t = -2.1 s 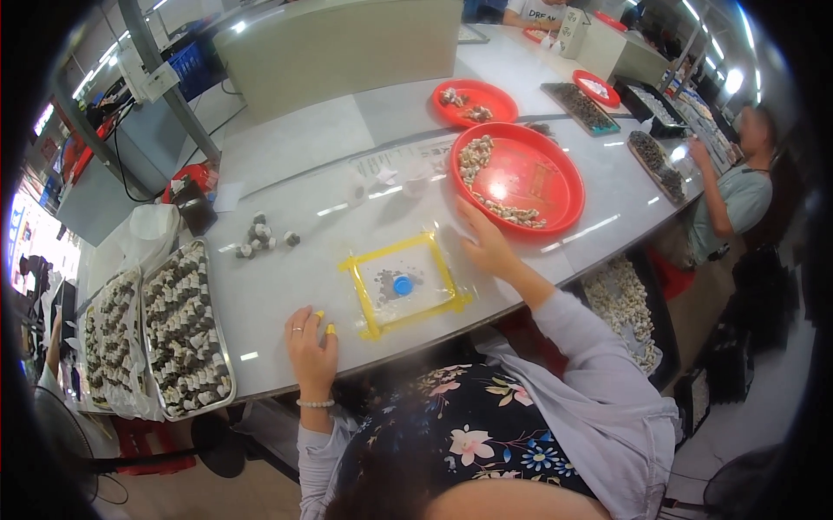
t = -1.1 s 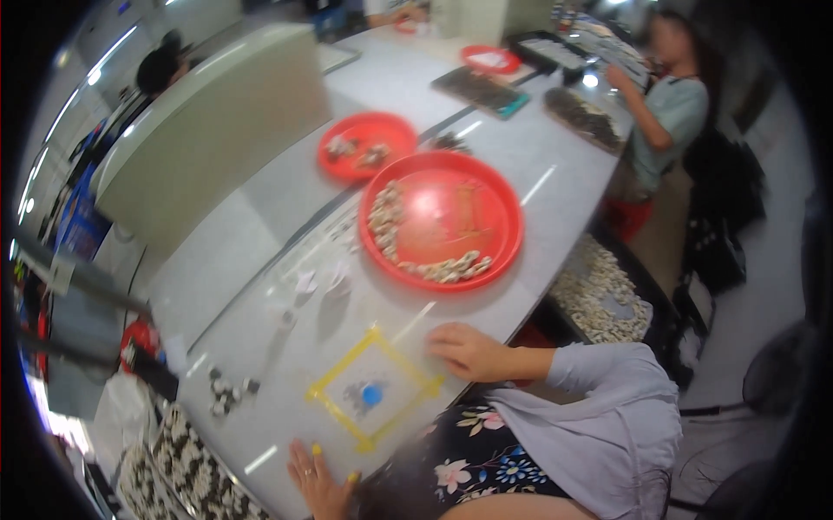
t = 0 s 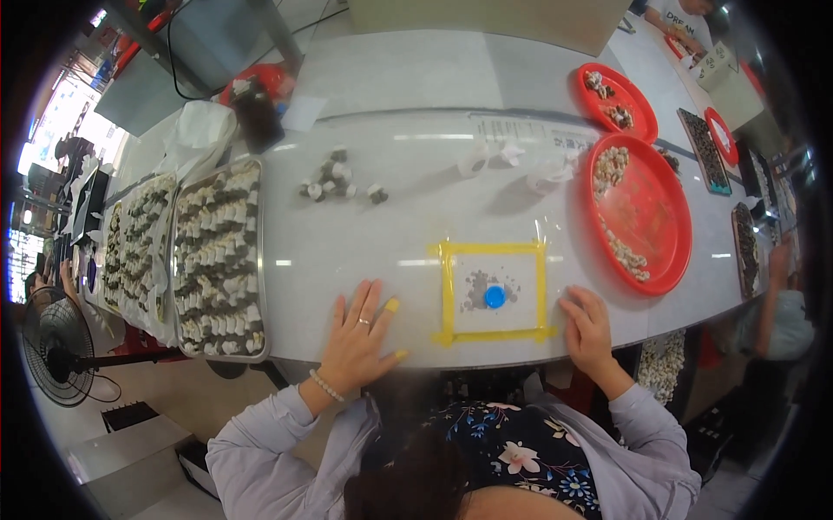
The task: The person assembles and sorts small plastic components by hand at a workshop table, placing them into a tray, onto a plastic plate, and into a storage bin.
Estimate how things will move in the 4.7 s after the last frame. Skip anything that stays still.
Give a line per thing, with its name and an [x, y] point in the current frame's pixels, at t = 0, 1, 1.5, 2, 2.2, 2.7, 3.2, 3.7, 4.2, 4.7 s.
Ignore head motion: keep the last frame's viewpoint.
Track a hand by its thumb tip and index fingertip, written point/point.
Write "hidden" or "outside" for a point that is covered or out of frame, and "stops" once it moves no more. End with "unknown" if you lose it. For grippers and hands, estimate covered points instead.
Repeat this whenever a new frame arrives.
white and dark figurine body: [376, 194] [376, 194] [376, 194] [376, 194] [376, 194] [388, 181] [407, 266] [436, 306] [452, 306] [457, 310]
small cream figurine head: hidden hidden hidden hidden hidden hidden hidden hidden [561, 291] [496, 280]
left hand: [404, 350]/[391, 301] [394, 339]/[374, 292] [381, 312]/[366, 285] [381, 306]/[369, 286] [371, 291]/[360, 271] [385, 187]/[377, 163] [395, 243]/[406, 225] [418, 301]/[422, 277] [434, 302]/[440, 282] [444, 308]/[447, 288]
right hand: [574, 320]/[567, 303] [568, 317]/[564, 297] [632, 254]/[638, 240] [640, 227]/[643, 213] [607, 266]/[608, 257] [572, 297]/[573, 283] [556, 289]/[558, 281] [564, 297]/[566, 286] [561, 302]/[565, 287] [506, 295]/[502, 281]

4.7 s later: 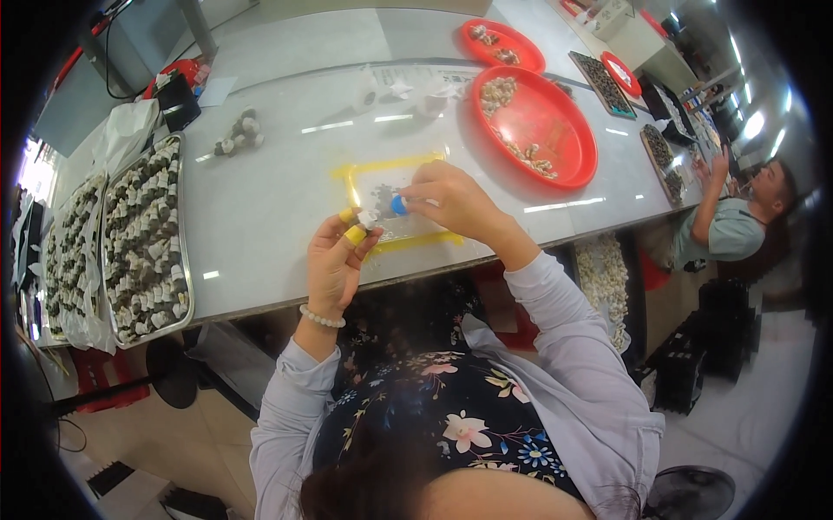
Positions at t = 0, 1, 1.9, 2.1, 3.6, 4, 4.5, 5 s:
white and dark figurine body: [366, 221] [374, 221] [377, 222] [376, 222] hidden [231, 236] stops
white and dark figurine body: hidden hidden hidden hidden [243, 125] [312, 195] [358, 228] [375, 222]
small cream figurine head: [402, 200] [396, 198] [392, 209] [390, 212] hidden [233, 224] stops
small cream figurine head: hidden hidden hidden hidden [441, 191] [444, 194] [401, 199] [397, 198]
left hand: [355, 228]/[355, 210] [365, 229]/[369, 212] [368, 229]/[371, 214] [368, 229]/[372, 215] [254, 146]/[257, 133] [311, 179]/[323, 178] [344, 223]/[359, 210] [366, 226]/[370, 215]
right hand: [413, 207]/[407, 195] [412, 202]/[404, 190] [401, 216]/[390, 201] [399, 219]/[387, 203] [458, 203]/[447, 187] [452, 208]/[447, 191] [411, 207]/[404, 196] [411, 205]/[402, 194]

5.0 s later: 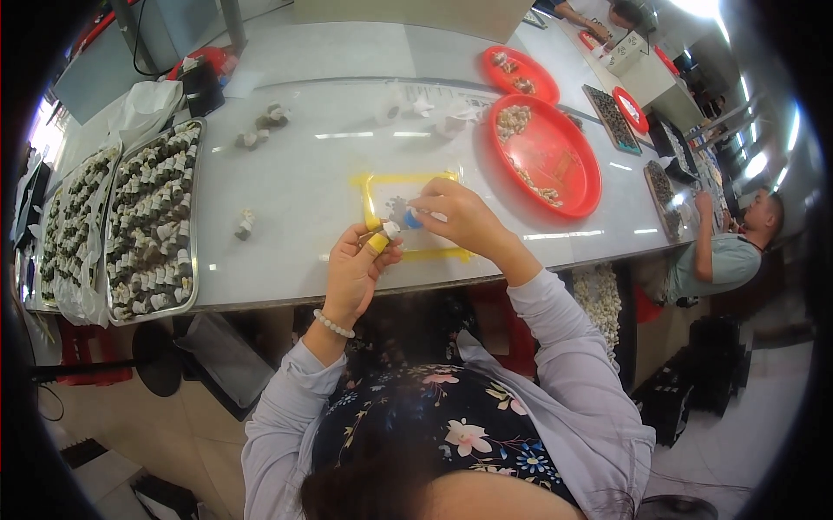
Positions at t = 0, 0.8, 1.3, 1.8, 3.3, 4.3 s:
white and dark figurine body: [388, 231] [390, 234] [393, 238] [398, 239] hidden [258, 229]
white and dark figurine body: hidden hidden hidden hidden [303, 189] [378, 241]
small cream figurine head: [411, 211] [403, 226] [405, 233] [404, 236] hidden [264, 217]
small cream figurine head: hidden hidden hidden hidden [458, 217] [423, 216]
left hand: [379, 234]/[383, 224] [381, 238]/[384, 227] [385, 242]/[388, 231] [392, 246]/[393, 236] [302, 195]/[302, 176] [360, 250]/[368, 226]
right hand: [423, 218]/[416, 207] [413, 232]/[401, 216] [414, 240]/[403, 225] [419, 241]/[410, 228] [460, 226]/[459, 210] [432, 224]/[428, 212]

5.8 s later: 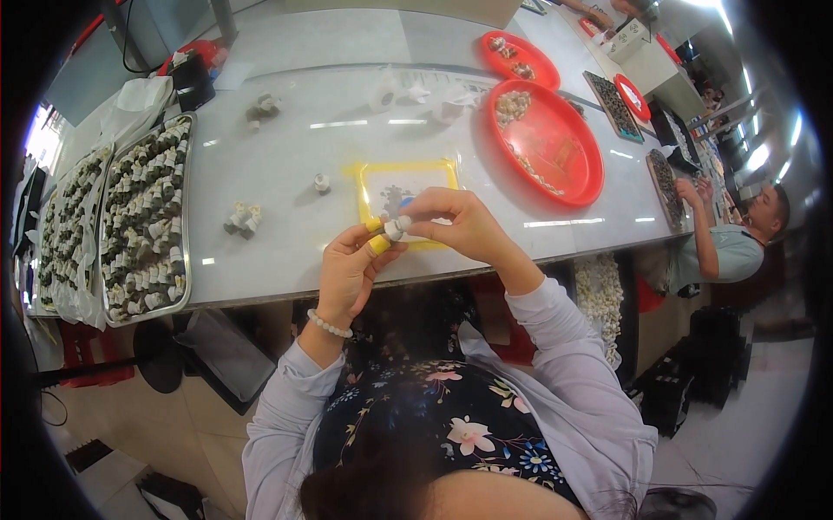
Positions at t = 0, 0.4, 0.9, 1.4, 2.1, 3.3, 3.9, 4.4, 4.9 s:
white and dark figurine body: [392, 230] [399, 236] [334, 241] [302, 235] [259, 227] stops
white and dark figurine body: [321, 185] [321, 185] [321, 185] [321, 185] [362, 230] [376, 240] [380, 238] [389, 227] [391, 228]
small cream figurine head: [405, 224] [408, 231] [348, 238] [313, 228] [265, 214] stops
small cream figurine head: hidden hidden hidden hidden [453, 210] [434, 207] [406, 202] [409, 202] [405, 215]
left hand: [380, 236]/[385, 219] [388, 241]/[392, 229] [333, 252]/[329, 236] [290, 221]/[281, 194] [351, 239]/[358, 211] [365, 240]/[366, 223] [367, 243]/[370, 228] [378, 232]/[381, 217] [380, 233]/[382, 219]
right hand: [414, 231]/[404, 214] [417, 242]/[407, 227] [474, 189]/[473, 176] [535, 164]/[536, 151] [460, 212]/[460, 203] [452, 224]/[448, 210] [418, 211]/[411, 202] [422, 207]/[414, 197] [417, 221]/[403, 203]

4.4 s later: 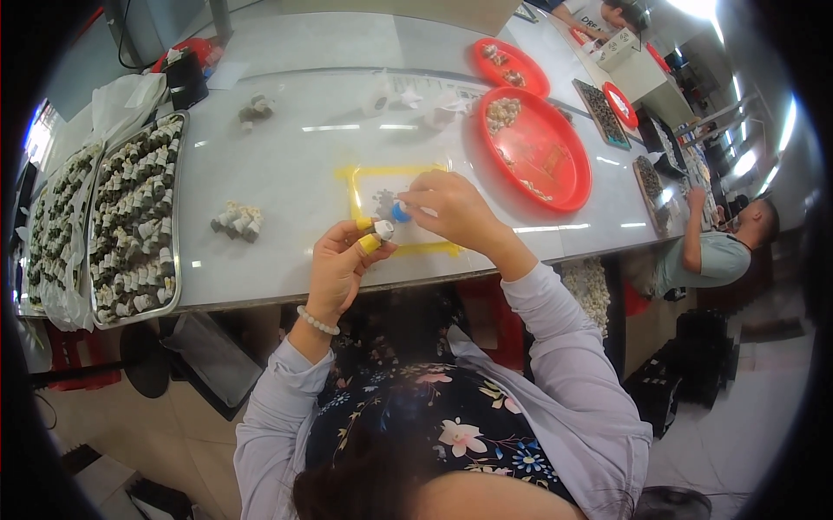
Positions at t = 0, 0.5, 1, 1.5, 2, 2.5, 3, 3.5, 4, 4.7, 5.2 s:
white and dark figurine body: [381, 230] [384, 231] [386, 233] [386, 236] [260, 247] [259, 236] stops
white and dark figurine body: hidden hidden hidden hidden hidden hidden [263, 135] [350, 227] [330, 224] [344, 227] [351, 231]
small cream figurine head: [401, 205] [397, 218] [396, 226] [394, 233] [330, 227] [267, 222] stops
small cream figurine head: hidden hidden hidden hidden hidden hidden [500, 171] [473, 190] [459, 201] [438, 218] [438, 221]
small cream figurine head: hidden hidden hidden hidden hidden hidden hidden [484, 191] [474, 177] stops
left hand: [371, 236]/[373, 221] [372, 236]/[375, 222] [374, 237]/[380, 227] [382, 244]/[385, 236] [261, 263]/[259, 245] [245, 148]/[239, 125] [263, 147]/[261, 130] [344, 227]/[343, 206] [323, 226]/[324, 210] [325, 225]/[340, 212] [332, 230]/[344, 216]
right hand: [414, 211]/[406, 200] [410, 224]/[396, 206] [408, 234]/[393, 217] [409, 239]/[399, 223] [522, 163]/[519, 153] [511, 162]/[516, 155] [502, 177]/[509, 163] [478, 202]/[481, 179] [446, 220]/[446, 212] [448, 228]/[446, 214] [447, 234]/[444, 222]

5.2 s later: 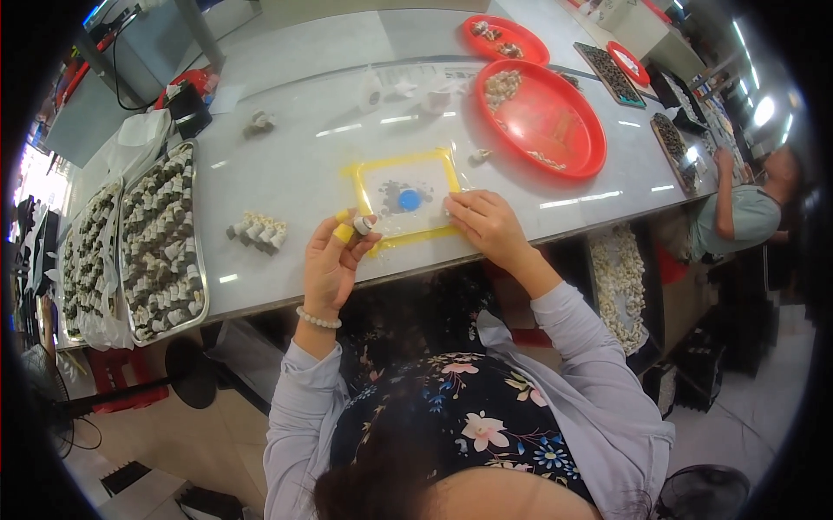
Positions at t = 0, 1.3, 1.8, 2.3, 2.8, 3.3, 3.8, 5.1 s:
white and dark figurine body: [362, 225] [383, 223] [388, 221] [390, 220] [390, 219] [394, 223] [349, 236] hidden
small cream figurine head: [448, 204] [419, 194] [408, 193] [409, 195] [401, 210] [400, 218] [359, 228] hidden
small cream figurine head: [480, 156] [480, 156] [480, 156] [480, 156] [480, 156] [480, 156] hidden [458, 180]
left hand: [342, 226]/[353, 212] [370, 228]/[373, 209] [378, 227]/[378, 209] [379, 227]/[381, 212] [378, 225]/[382, 210] [381, 227]/[384, 215] [348, 246]/[342, 235] [255, 156]/[251, 146]
right hand: [459, 216]/[454, 205] [431, 199]/[422, 187] [421, 201]/[412, 190] [424, 200]/[412, 186] [414, 215]/[401, 201] [411, 223]/[398, 207] [467, 175]/[460, 159] [466, 190]/[462, 177]

